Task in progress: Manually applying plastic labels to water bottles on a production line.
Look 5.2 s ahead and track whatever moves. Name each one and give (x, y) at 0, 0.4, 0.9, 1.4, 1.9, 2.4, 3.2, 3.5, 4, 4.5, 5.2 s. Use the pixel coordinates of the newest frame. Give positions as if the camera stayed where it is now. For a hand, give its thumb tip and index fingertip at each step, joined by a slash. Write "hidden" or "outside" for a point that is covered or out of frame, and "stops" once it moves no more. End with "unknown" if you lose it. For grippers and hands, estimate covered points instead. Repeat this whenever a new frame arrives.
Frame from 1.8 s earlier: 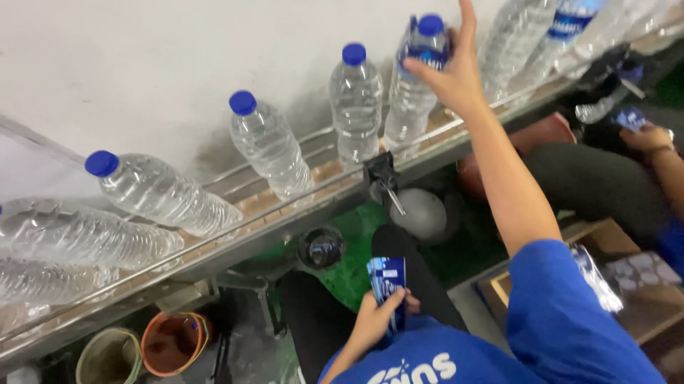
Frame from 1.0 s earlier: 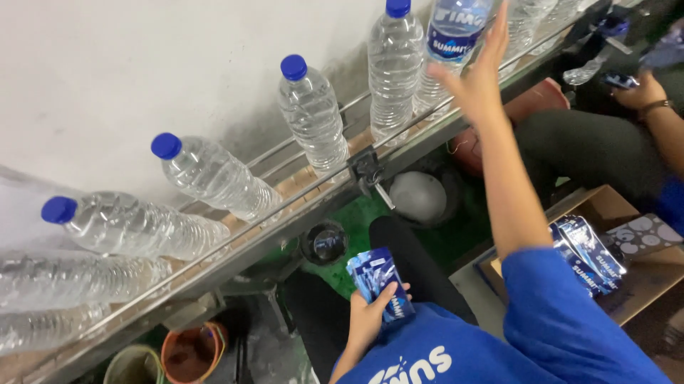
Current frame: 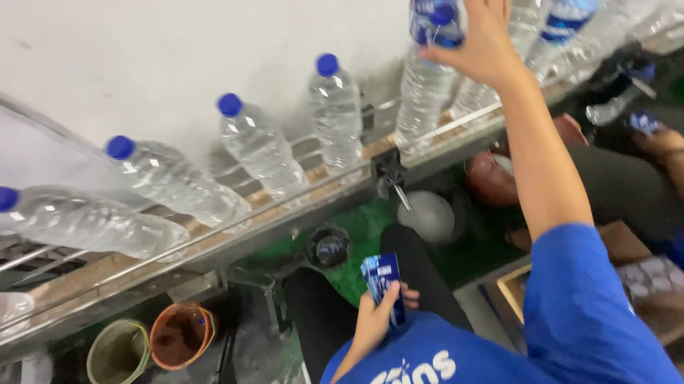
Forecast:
stack of blue plastic labels: (383, 283) (393, 280) (382, 281) (356, 265) (385, 265) (368, 274) (363, 267) (366, 275) (387, 283) (379, 281) (360, 279)
blue plastic sleeve label: (436, 147) (471, 30) outside outside outside outside hidden hidden hidden hidden hidden
blue plastic sleeve label: hidden hidden hidden (380, 255) (464, 46) (459, 38) (530, 26) (530, 26) (530, 26) (530, 26) hidden
blue plastic sleeve label: hidden hidden hidden hidden hidden hidden hidden (347, 257) (428, 35) (472, 63) outside
left hand: (395, 283)/(406, 288) (408, 290)/(414, 288) (400, 283)/(405, 285) (385, 267)/(381, 264) (397, 266)/(407, 272) (382, 281)/(388, 278) (375, 262)/(383, 262) (368, 259)/(386, 264) (393, 282)/(407, 292) (396, 296)/(402, 290) (373, 278)/(380, 275)

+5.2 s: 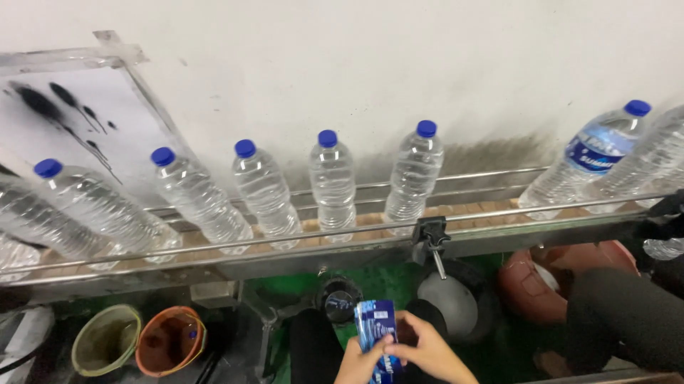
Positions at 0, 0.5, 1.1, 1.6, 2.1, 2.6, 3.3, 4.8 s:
stack of blue plastic labels: (377, 331) (365, 335) (367, 337) (363, 332) (359, 327) (356, 331) (362, 329) (377, 352)
blue plastic sleeve label: hidden (407, 182) (436, 142) (518, 140) (518, 140) (518, 140) (518, 140) hidden
blue plastic sleeve label: hidden hidden hidden hidden (387, 275) (418, 136) (472, 144) (623, 140)
left hand: (391, 333)/(397, 335) (374, 338)/(377, 353) (371, 346)/(372, 348) unknown
right hand: (386, 341)/(385, 315) (412, 200)/(410, 178) (423, 156)/(470, 103) (371, 340)/(388, 325) (388, 279)/(386, 274) (407, 131)/(411, 94) (455, 148)/(499, 103) (428, 271)/(427, 266)

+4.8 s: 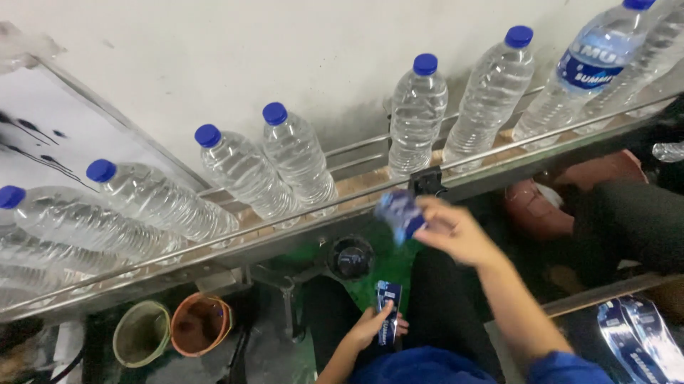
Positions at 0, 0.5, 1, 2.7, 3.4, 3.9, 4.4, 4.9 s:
stack of blue plastic labels: (388, 307) (378, 306) (377, 302) (401, 290) (385, 304) (384, 299) (367, 268) (391, 290)
blue plastic sleeve label: (401, 215) (455, 73) (504, 74) (651, 44) stops
blue plastic sleeve label: hidden hidden hidden hidden (536, 55) (561, 69) (613, 51) (613, 51)
blue plastic sleeve label: hidden hidden hidden hidden hidden hidden (383, 260) (515, 39)
left hand: (391, 297)/(400, 313) (388, 299)/(394, 312) (389, 311)/(395, 312) (413, 294)/(422, 302) (402, 308)/(406, 305) (400, 305)/(404, 305) (380, 267)/(388, 272) (404, 289)/(414, 298)
right hand: (417, 232)/(416, 228) (456, 75)/(474, 26) (481, 87)/(545, 42) unknown

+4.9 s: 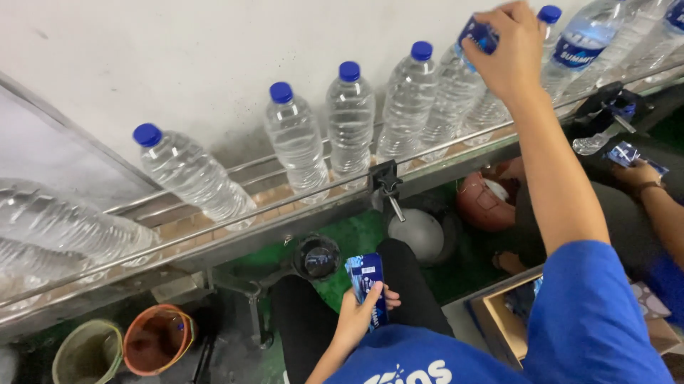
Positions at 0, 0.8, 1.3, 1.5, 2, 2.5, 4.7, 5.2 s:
stack of blue plastic labels: (367, 284) (358, 283) (355, 255) (345, 253) (362, 263) (334, 251) (388, 290) (385, 296)
blue plastic sleeve label: (479, 39) (517, 63) (563, 58) (563, 58) (563, 58) (563, 58) hidden hidden
blue plastic sleeve label: hidden hidden hidden (380, 249) (538, 13) (572, 18) hidden hidden
left hand: (379, 282)/(388, 290) (374, 294)/(376, 291) (371, 257)/(372, 253) (360, 250)/(369, 255) (379, 270)/(379, 267) (351, 248)/(361, 254) (404, 306)/(399, 307) (398, 313)/(398, 313)
right hand: (465, 40)/(478, 19) (487, 85)/(550, 39) (385, 254)/(387, 235) (394, 249)/(393, 245) (517, 18)/outside (373, 255)/(377, 247) unknown

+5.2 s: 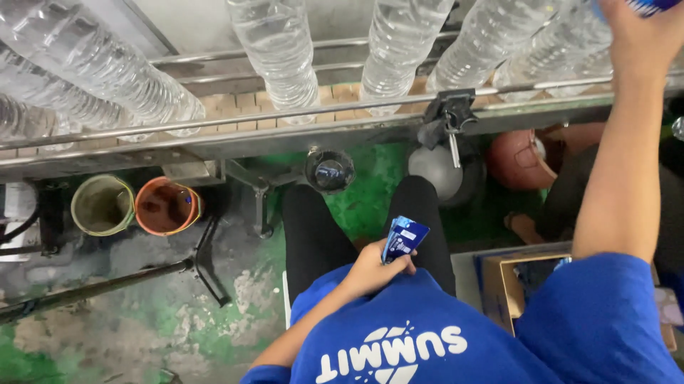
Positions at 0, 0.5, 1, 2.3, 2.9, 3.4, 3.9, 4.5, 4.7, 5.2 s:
stack of blue plastic labels: (404, 240) (387, 237) (365, 213) (380, 230) (375, 222) (369, 229) (360, 202) (386, 217) (375, 217) (396, 213)
blue plastic sleeve label: (647, 6) (666, 14) hidden hidden hidden hidden hidden hidden hidden hidden
blue plastic sleeve label: hidden hidden (400, 211) outside hidden hidden hidden hidden hidden hidden
blue plastic sleeve label: hidden hidden hidden hidden (430, 238) outside outside outside hidden hidden
left hand: (414, 260)/(413, 259) (403, 249)/(390, 251) (380, 213)/(390, 223) (394, 236)/(400, 234) (386, 225)/(402, 224) (375, 238)/(377, 243) (364, 215)/(374, 213) (397, 228)/(395, 223) (388, 227)/(389, 224) (407, 212)/(416, 227)
right hand: outside (574, 84)/(657, 59) (411, 232)/(419, 218) outside (428, 230)/(430, 223) outside outside (609, 33)/outside (593, 96)/outside (479, 188)/(490, 182)

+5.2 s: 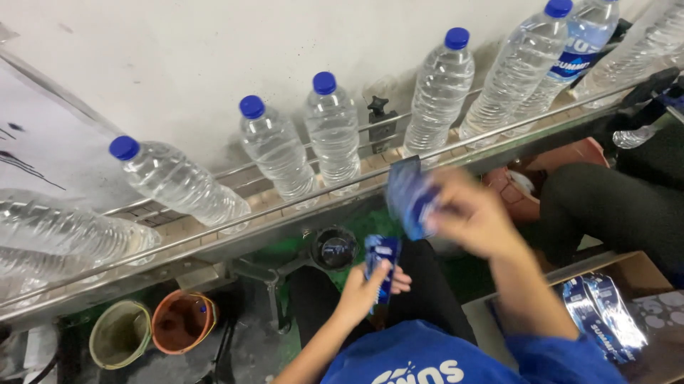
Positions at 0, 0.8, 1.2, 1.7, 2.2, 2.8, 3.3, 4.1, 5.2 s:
stack of blue plastic labels: (381, 263) (376, 274) (371, 281) (359, 269) (372, 280) (359, 286) (365, 283) (351, 266) (375, 288)
blue plastic sleeve label: (413, 199) (513, 52) (535, 55) (582, 48) (582, 48) (582, 48) hidden hidden hidden
blue plastic sleeve label: hidden hidden hidden hidden (412, 97) (438, 62) (471, 77) (549, 56) (549, 56)
blue plastic sleeve label: hidden hidden hidden hidden hidden hidden hidden (377, 272) (461, 66)
left hand: (388, 260)/(402, 273) (384, 276)/(395, 287) (382, 285)/(388, 283) (377, 270)/(372, 267) (379, 275)/(395, 283) (367, 279)/(381, 288) (377, 283)/(385, 283) (362, 271)/(367, 268) (387, 287)/(397, 294)
right hand: (426, 222)/(433, 216) (503, 57)/(537, 33) (512, 66)/(542, 43) (380, 284)/(365, 244) (408, 124)/(406, 111) (415, 79)/(476, 4) (447, 98)/(499, 40) (393, 295)/(390, 284) (440, 80)/(487, 31)

